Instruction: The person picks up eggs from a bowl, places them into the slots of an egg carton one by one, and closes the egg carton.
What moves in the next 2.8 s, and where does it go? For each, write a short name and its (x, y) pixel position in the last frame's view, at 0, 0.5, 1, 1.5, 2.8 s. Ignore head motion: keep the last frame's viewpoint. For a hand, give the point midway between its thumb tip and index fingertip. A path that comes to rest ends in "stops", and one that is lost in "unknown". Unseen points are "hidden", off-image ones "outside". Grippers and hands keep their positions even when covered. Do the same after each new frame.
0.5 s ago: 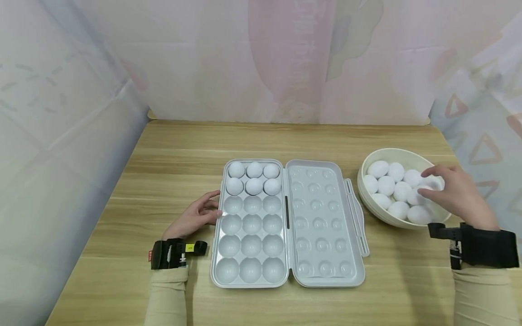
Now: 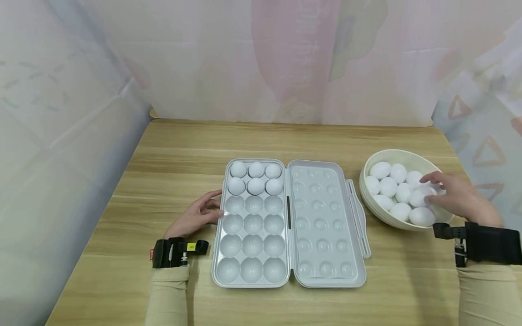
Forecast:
white egg: (422, 197) (421, 196) (423, 195) (410, 191) (345, 175)
right hand: (413, 191) (410, 194) (410, 194) (403, 187) (334, 177)

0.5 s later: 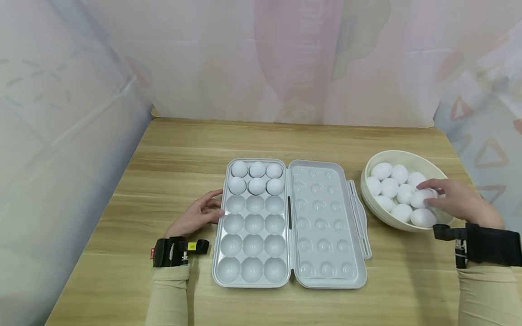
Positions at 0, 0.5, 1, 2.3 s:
white egg: (423, 197) (424, 196) (412, 192) (346, 175)
right hand: (411, 195) (412, 194) (404, 188) (335, 177)

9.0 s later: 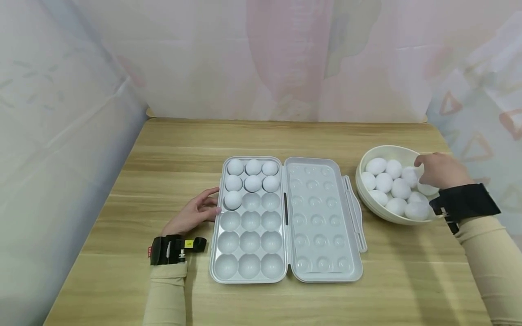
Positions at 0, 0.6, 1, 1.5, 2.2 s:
white egg: (427, 186) (426, 184) (426, 185) (414, 176) (383, 166)
right hand: (411, 173) (415, 181) (414, 183) (405, 175) (373, 166)

